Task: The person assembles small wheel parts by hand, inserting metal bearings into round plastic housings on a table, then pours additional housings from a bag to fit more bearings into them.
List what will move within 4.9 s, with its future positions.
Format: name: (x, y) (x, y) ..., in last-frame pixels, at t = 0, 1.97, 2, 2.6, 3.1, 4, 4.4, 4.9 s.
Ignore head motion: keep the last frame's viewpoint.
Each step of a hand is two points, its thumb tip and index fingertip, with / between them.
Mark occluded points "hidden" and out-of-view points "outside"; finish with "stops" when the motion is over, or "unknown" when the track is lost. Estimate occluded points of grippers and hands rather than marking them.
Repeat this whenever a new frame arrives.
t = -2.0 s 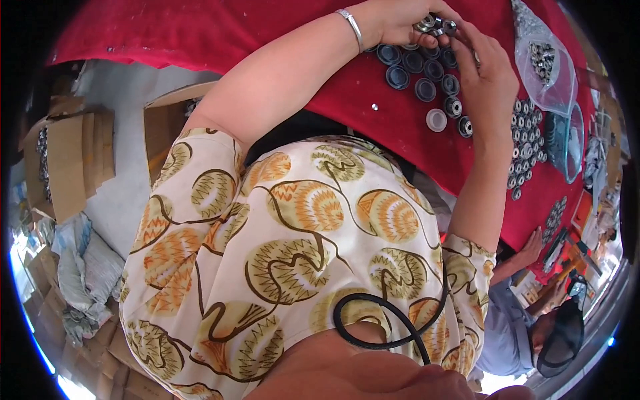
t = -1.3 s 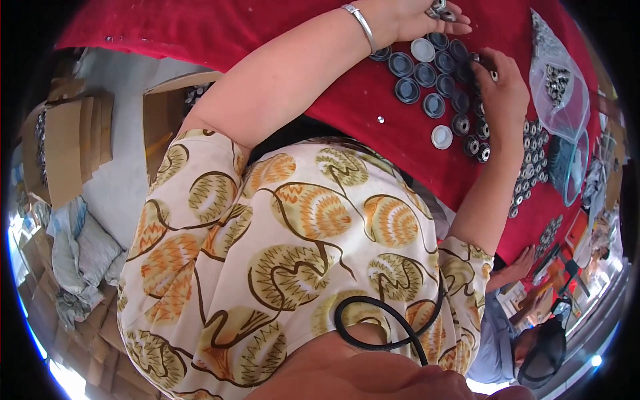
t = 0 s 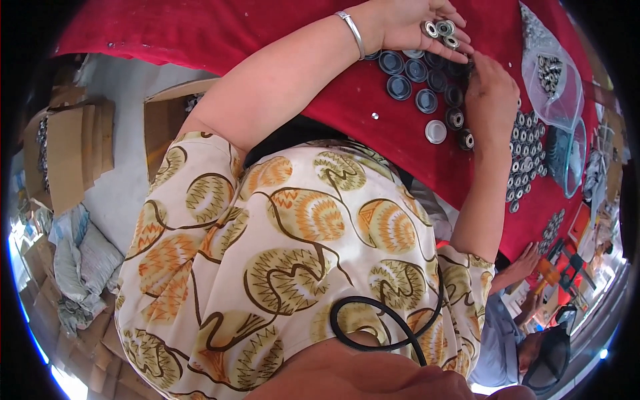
handful of metal bearings: (441, 32) (431, 11) (430, 10) (435, 18) (428, 4) (429, 12) (434, 16) (441, 32)
left hand: (451, 4)/(464, 22) outside/(451, 4) outside/(451, 4) outside/(454, 7) outside outside/(455, 3) outside/(463, 6) outside/(473, 20)
right hand: (475, 68)/(472, 49) (465, 54)/(462, 38) (460, 58)/(456, 40) (469, 37)/(472, 20) (469, 62)/(476, 48) (466, 81)/(469, 70) (460, 100)/(457, 71) (461, 52)/(465, 32)

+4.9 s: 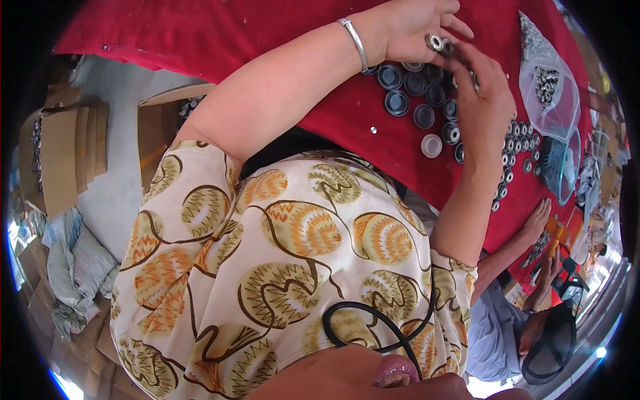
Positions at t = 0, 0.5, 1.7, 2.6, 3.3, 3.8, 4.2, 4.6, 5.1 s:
handful of metal bearings: (439, 44) (431, 27) (424, 18) hidden hidden hidden hidden hidden hidden
metal bearing: hidden hidden hidden (417, 41) (415, 41) hidden hidden hidden (437, 40)
left hand: (452, 2)/(472, 32) outside/(469, 25) outside/(458, 3) outside outside outside outside outside outside
right hand: (459, 65)/(464, 45) (461, 74)/(471, 64) (433, 98)/(434, 70) (438, 47)/(444, 32) (441, 64)/(437, 42) (440, 67)/(432, 44) (444, 68)/(433, 39) (436, 65)/(422, 35) (530, 103)/(536, 92)

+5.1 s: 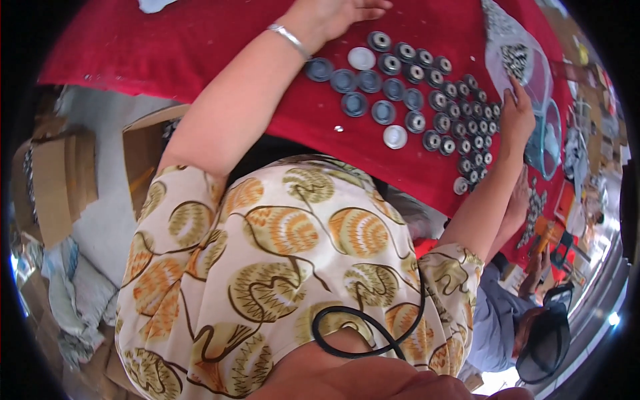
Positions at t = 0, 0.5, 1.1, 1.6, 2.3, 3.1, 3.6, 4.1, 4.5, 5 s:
handful of metal bearings: hidden hidden hidden hidden hidden hidden (403, 32) (396, 26) (390, 28) (404, 44)
left hand: outside (391, 4)/(385, 19) outside/(381, 2) outside/(398, 9) outside/(399, 10) (411, 4)/(413, 18) outside/(421, 21) (405, 1)/(417, 23) (409, 2)/(418, 24) (437, 18)/(437, 46)
right hand: (508, 89)/(512, 78) (502, 60)/(521, 65) (495, 53)/(501, 48) (492, 56)/(501, 50) (494, 48)/(503, 50) (503, 62)/(508, 65) (422, 12)/(418, 3) (495, 80)/(497, 70) (498, 75)/(499, 67) (440, 47)/(441, 24)

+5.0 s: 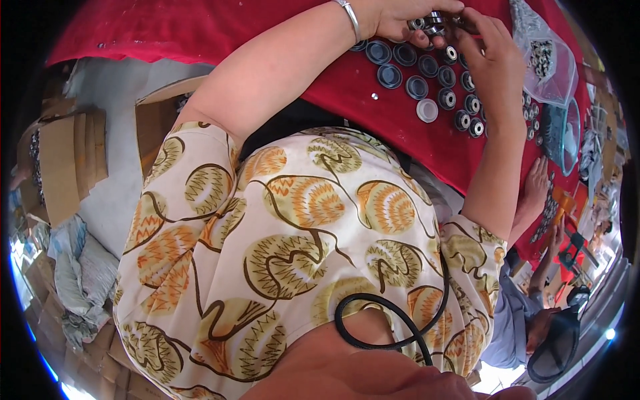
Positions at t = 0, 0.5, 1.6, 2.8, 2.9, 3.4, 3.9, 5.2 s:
handful of metal bearings: (428, 24) (431, 13) (428, 18) (428, 7) (427, 5) (426, 2) (431, 9) (344, 35)
left hand: (459, 2)/(460, 28) (455, 3)/(459, 16) (454, 3)/(460, 17) outside/(462, 8) outside/(461, 4) outside/(459, 1) outside/(464, 6) outside/(374, 14)
right hand: (464, 29)/(464, 8) (453, 71)/(467, 46) (443, 100)/(440, 71) (429, 71)/(434, 58) (430, 71)/(433, 58) (439, 80)/(432, 61) (402, 94)/(414, 68) (446, 57)/(439, 38)

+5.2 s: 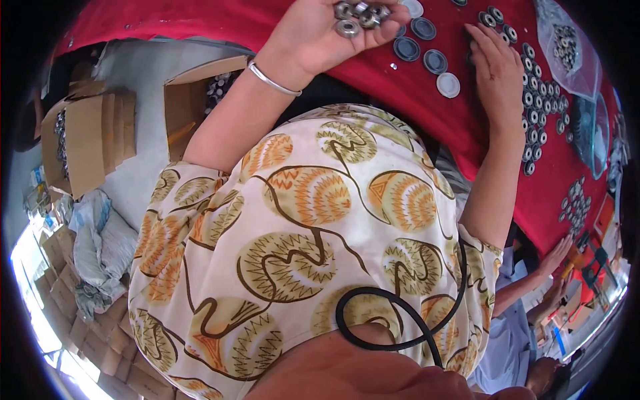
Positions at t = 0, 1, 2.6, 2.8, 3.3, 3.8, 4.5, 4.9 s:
handful of metal bearings: (359, 17) (383, 70) (397, 69) (389, 65) (397, 67) (391, 67) (385, 73) (364, 47)
metal bearing: hidden hidden hidden hidden hidden (417, 73) (418, 79) (444, 60)
left hand: outside (388, 28)/(422, 60) (409, 30)/(443, 61) (404, 30)/(435, 60) (413, 32)/(445, 63) (399, 27)/(434, 53) (400, 26)/(434, 56) (370, 0)/(415, 26)
right hand: (476, 45)/(468, 23) (432, 89)/(435, 70) (472, 107)/(475, 79) (502, 122)/(509, 102) (486, 115)/(491, 85) (515, 123)/(526, 105) (424, 93)/(421, 73) (452, 69)/(458, 51)

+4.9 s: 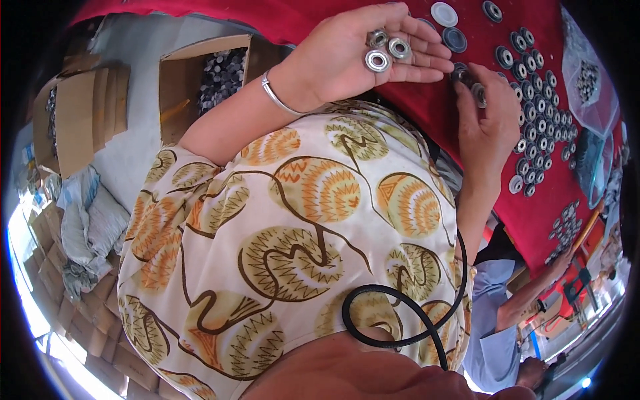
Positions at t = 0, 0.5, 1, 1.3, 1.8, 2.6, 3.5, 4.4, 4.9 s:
handful of metal bearings: (385, 50) (383, 46) (387, 35) (392, 35) (370, 43) hidden (380, 32) outside outside
metal bearing: (460, 74) (462, 76) (463, 75) (438, 59) stops
left hand: (399, 4)/(440, 38) outside/(437, 24) outside/(444, 16) outside/(450, 5) outside/(430, 24) unknown
right hand: (465, 83)/(475, 66) (463, 83)/(470, 68) (464, 104)/(464, 80) (464, 89)/(466, 67) (449, 67)/(460, 53) (447, 72)/(453, 51) (441, 69)/(447, 43) (462, 48)/(466, 34) (454, 64)/(459, 44)

